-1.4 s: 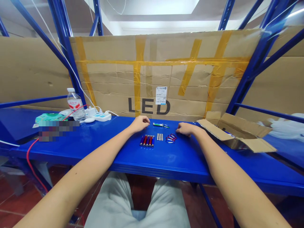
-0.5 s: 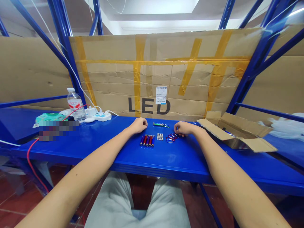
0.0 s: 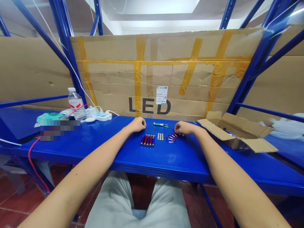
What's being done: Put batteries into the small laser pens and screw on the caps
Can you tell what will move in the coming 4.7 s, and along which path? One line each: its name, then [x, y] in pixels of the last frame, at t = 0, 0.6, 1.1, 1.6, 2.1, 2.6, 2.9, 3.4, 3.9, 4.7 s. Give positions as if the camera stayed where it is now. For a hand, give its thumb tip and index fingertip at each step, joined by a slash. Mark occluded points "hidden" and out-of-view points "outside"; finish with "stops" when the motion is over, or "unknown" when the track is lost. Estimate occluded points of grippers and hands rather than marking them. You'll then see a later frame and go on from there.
left hand: [144, 128]/[145, 128] [142, 132]/[143, 133] [142, 133]/[144, 134] [153, 125]/[156, 125] [158, 126]/[161, 127] [163, 123]/[166, 122] [165, 123]/[165, 123] [164, 126]/[163, 126] [164, 124]/[161, 128] [156, 129]/[157, 129]
right hand: [179, 134]/[177, 134] [177, 132]/[176, 132] [176, 132]/[176, 132] [174, 126]/[170, 126] [169, 125]/[165, 124] [165, 124]/[164, 124] [164, 124]/[166, 124] [165, 126]/[166, 125] [165, 125]/[167, 125] [168, 126]/[170, 125]

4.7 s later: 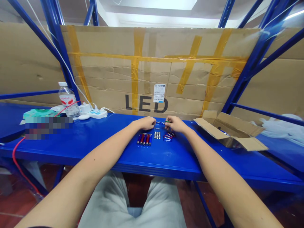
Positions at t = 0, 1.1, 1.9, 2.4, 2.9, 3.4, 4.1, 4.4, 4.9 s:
green laser pen body: hidden hidden hidden [133, 131] [132, 131] [136, 135] [137, 138] stops
green pen cap: [167, 122] [165, 123] [167, 120] [168, 122] [168, 122] [168, 122] [167, 122] [166, 120] [158, 119]
left hand: [152, 127]/[154, 127] [158, 130]/[157, 129] [148, 125]/[148, 125] [137, 129]/[137, 128] [135, 129]/[135, 128] [137, 133]/[137, 131] [137, 137]/[138, 133] [145, 120]/[145, 119] [157, 122]/[156, 122]
right hand: [165, 124]/[167, 124] [163, 126]/[163, 125] [164, 123]/[165, 122] [165, 124]/[166, 123] [165, 124]/[166, 124] [165, 125]/[166, 124] [165, 126]/[166, 124] [161, 123]/[164, 123] [155, 123]/[157, 122]

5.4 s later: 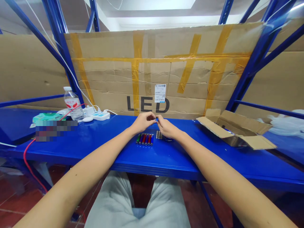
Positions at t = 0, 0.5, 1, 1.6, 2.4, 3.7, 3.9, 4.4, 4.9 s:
green pen cap: [156, 119] [156, 119] [158, 118] [180, 131] [178, 133] stops
left hand: [157, 122]/[156, 120] [155, 121]/[155, 119] [158, 122]/[158, 120] [146, 125]/[146, 125] [145, 127]/[146, 126] [138, 132]/[139, 133] [138, 132]/[140, 134] [148, 121]/[149, 121] [158, 122]/[157, 122]
right hand: [157, 122]/[154, 120] [157, 121]/[154, 120] [157, 121]/[155, 118] [182, 132]/[183, 134] [182, 132]/[179, 133] [182, 130]/[177, 131] [182, 130]/[177, 131] [179, 125]/[174, 125] [172, 125]/[168, 124]

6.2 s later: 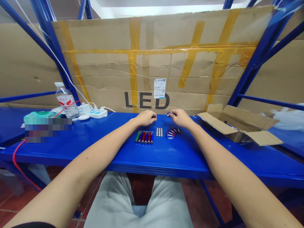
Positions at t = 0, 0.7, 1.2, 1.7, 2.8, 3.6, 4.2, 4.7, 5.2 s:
blue laser pen body: [155, 118] [157, 124] hidden hidden hidden [129, 129] [131, 133] [135, 136] [135, 137]
blue pen cap: [169, 114] [167, 118] [165, 120] stops
left hand: [156, 120]/[157, 121] [156, 126]/[159, 126] [158, 124]/[159, 125] [160, 125]/[160, 125] [158, 124]/[159, 123] [134, 128]/[134, 126] [133, 131]/[133, 128] [137, 135]/[135, 128] [140, 124]/[137, 122]
right hand: [170, 114]/[170, 119] [168, 117]/[168, 122] [165, 120]/[165, 124] stops

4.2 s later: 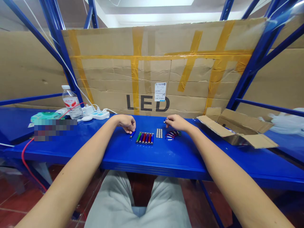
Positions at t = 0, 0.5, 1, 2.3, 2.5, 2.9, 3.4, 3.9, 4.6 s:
blue pen cap: [165, 120] [165, 121] [164, 120] [159, 118] [160, 119] [162, 118] [182, 129] [184, 132] [183, 134]
left hand: [134, 132]/[134, 129] [138, 136]/[136, 129] [141, 126]/[138, 123] [157, 118]/[158, 117] [158, 119]/[159, 119] [151, 114]/[151, 114] [138, 126]/[139, 125] [137, 130]/[138, 128] [136, 129]/[138, 130]
right hand: [166, 121]/[168, 126] [166, 121]/[168, 126] [164, 121]/[166, 125] [158, 115]/[160, 117] [158, 116]/[161, 118] [163, 117]/[160, 116] [183, 128]/[180, 128] [187, 135]/[187, 134] [186, 134]/[184, 133]

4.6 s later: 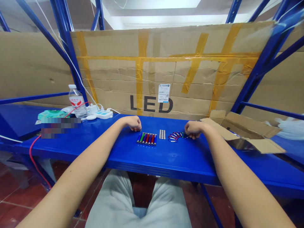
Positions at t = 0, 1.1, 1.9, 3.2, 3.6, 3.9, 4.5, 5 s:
blue laser pen body: [156, 139] [156, 139] [156, 139] [155, 139] [156, 139] [157, 140] [176, 123] [176, 125]
left hand: [139, 130]/[140, 130] [139, 124]/[137, 124] [138, 124]/[138, 125] [155, 132]/[156, 133] [156, 133]/[155, 135] [151, 129]/[151, 130] [160, 125]/[161, 127] [161, 128]/[164, 131]
right hand: [189, 136]/[187, 135] [188, 130]/[188, 131] [186, 131]/[188, 132] [157, 136]/[160, 140] [157, 137]/[157, 140] [159, 148]/[162, 145] [175, 123]/[174, 117] [176, 124]/[174, 120]

